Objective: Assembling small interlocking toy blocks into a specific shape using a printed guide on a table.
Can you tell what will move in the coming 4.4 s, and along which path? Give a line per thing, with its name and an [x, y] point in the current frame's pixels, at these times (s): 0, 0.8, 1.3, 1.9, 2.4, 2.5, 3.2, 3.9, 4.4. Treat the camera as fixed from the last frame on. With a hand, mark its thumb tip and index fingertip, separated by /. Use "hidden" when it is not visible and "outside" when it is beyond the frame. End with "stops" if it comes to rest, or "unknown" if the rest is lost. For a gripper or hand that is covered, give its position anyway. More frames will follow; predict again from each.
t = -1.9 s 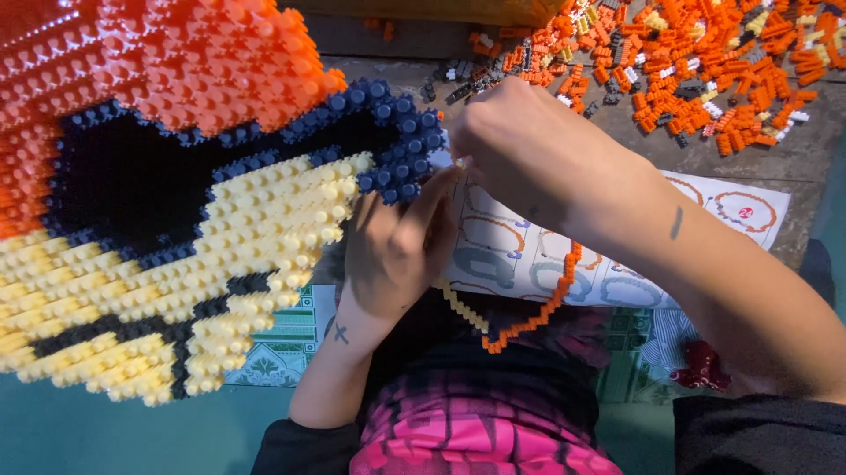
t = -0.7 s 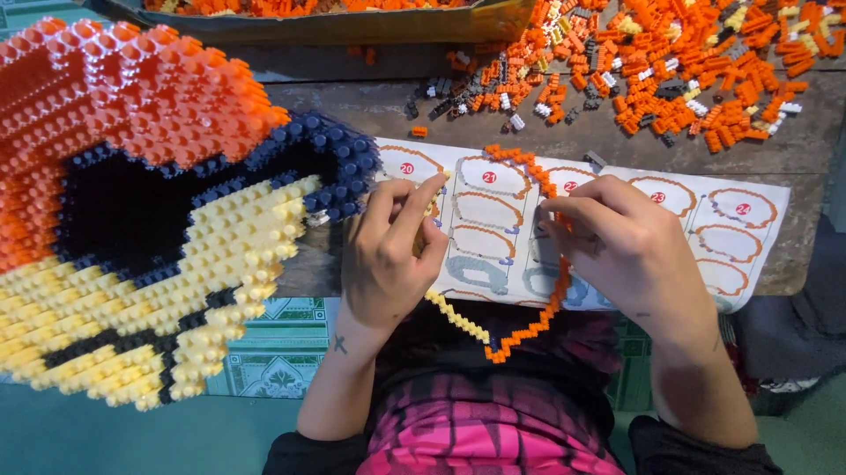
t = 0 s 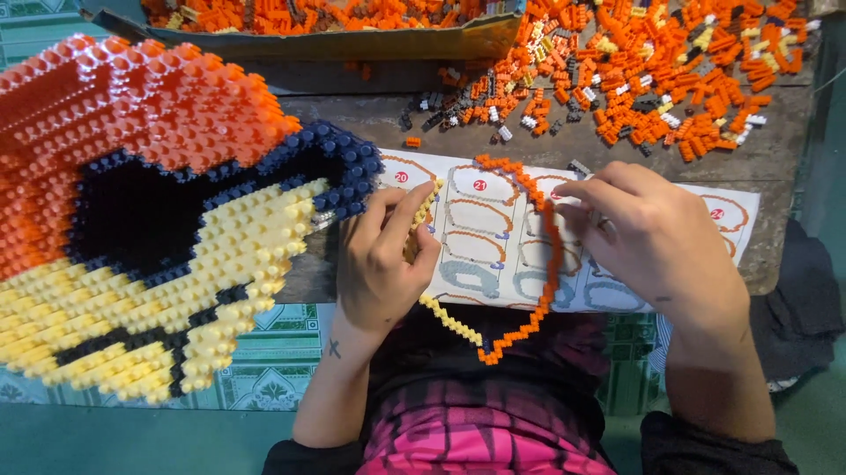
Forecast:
orange and yellow block ring: [484, 256] [483, 259] [480, 261] [482, 263] [522, 236] [523, 229] [540, 216] [544, 223] [481, 265]
left hand: [419, 231]/[430, 185] [422, 224]/[427, 186] [420, 222]/[427, 186] [419, 222]/[424, 184] [432, 230]/[424, 213] [432, 229]/[425, 212] [426, 228]/[431, 189] [453, 232]/[445, 203] [424, 224]/[429, 193]
right hand: [580, 215]/[565, 189] [543, 232]/[545, 193] [548, 239]/[544, 204] [527, 353]/[575, 266] [611, 294]/[624, 235] [618, 275]/[623, 222] [597, 280]/[616, 221] [593, 293]/[623, 232] [497, 357]/[520, 297]

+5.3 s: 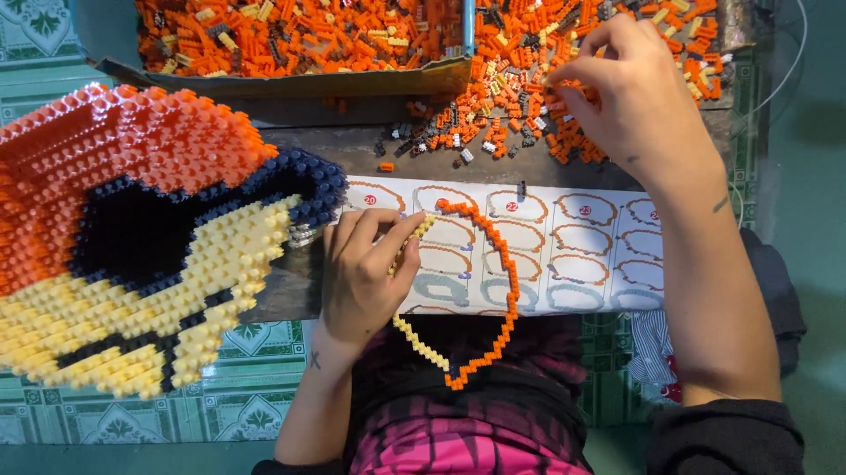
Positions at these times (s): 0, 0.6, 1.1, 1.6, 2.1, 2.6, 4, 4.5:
small pale yellow block: hidden [546, 73] [548, 71] [553, 78] [490, 158] [434, 225] [433, 218] [431, 218]
right hand: [562, 92]/[557, 83] [569, 84]/[554, 70] [559, 85]/[560, 74] [569, 85]/[566, 76] [512, 167]/[503, 160] [451, 236]/[444, 226] [482, 120]/[472, 114] [481, 109]/[489, 106]

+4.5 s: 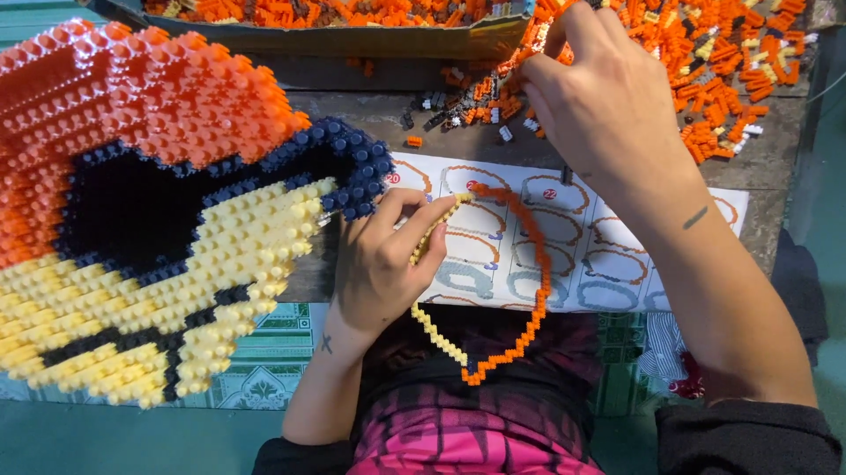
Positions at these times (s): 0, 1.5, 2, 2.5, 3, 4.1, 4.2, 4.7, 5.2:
right hand: [530, 76]/[539, 73] [591, 92]/[585, 76] [565, 45]/[566, 33] [568, 56]/[573, 46] [553, 136]/[542, 125] [498, 212]/[495, 202] [501, 209]/[495, 198] [483, 204]/[480, 190] [481, 204]/[475, 194]

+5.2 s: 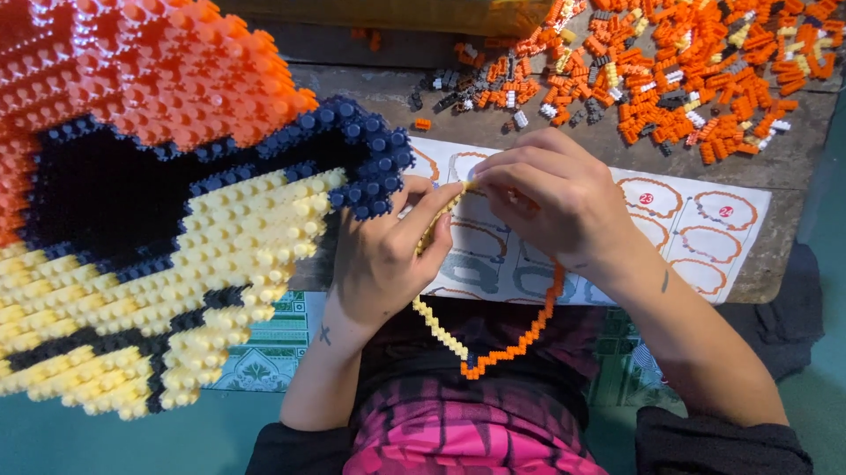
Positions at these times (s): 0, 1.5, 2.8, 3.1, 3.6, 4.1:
orange and yellow block ring: [486, 276] [478, 282] [473, 287] [473, 288] [474, 283] [481, 285]
right hand: [489, 192]/[483, 181] [481, 201]/[473, 187] [477, 181]/[480, 176] [457, 145]/[454, 147] [558, 251]/[554, 216] [527, 347]/[549, 353]

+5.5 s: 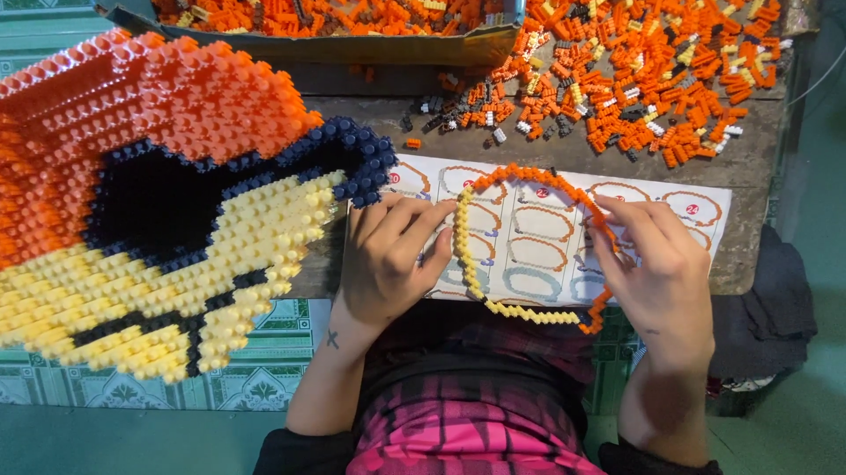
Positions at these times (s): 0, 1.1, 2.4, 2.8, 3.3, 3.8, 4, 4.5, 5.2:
orange and yellow block ring: [535, 245] [527, 254] [523, 256] [524, 257] [533, 264] [563, 257] [558, 242] [549, 245] [522, 295]
left hand: [442, 231]/[451, 201] [447, 240]/[451, 210] [448, 242]/[449, 213] [448, 240]/[449, 211] [456, 245]/[455, 196] [454, 260]/[454, 220] [440, 256]/[435, 230] [430, 261]/[430, 233] [423, 285]/[426, 254]
right hand: [598, 236]/[602, 197] [474, 214]/[466, 198] [475, 216]/[465, 206] [469, 214]/[463, 206] [630, 328]/[655, 288] [652, 318]/[677, 296] [661, 284]/[673, 264] [653, 285]/[661, 254] [612, 352]/[616, 318]

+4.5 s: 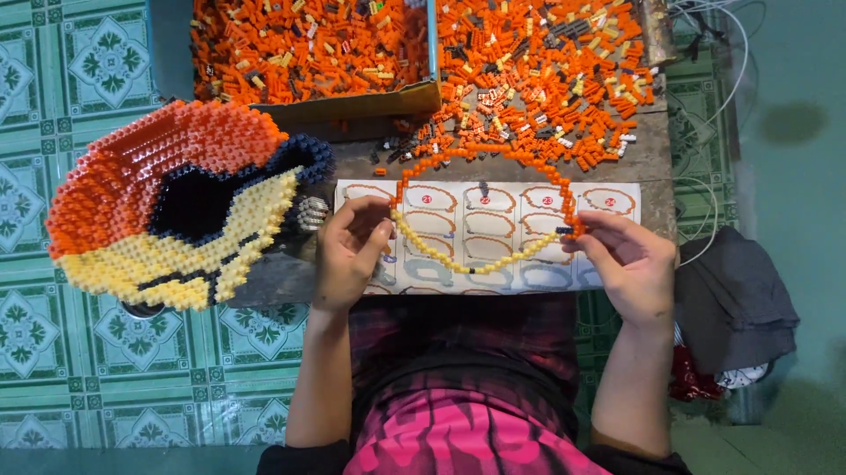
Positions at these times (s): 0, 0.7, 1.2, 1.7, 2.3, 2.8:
orange and yellow block ring: [485, 211] [472, 257] [481, 248] [490, 251] [475, 243] [458, 239]
left hand: [390, 225]/[390, 205] [388, 247]/[390, 223] [391, 241]/[397, 218] [401, 241]/[405, 223] [402, 235]/[405, 225] [384, 231]/[388, 221]
right hand: [580, 242]/[582, 216] [560, 309]/[557, 277] [566, 311]/[566, 280] [580, 319]/[579, 283] [548, 298]/[559, 246] [528, 295]/[534, 248]

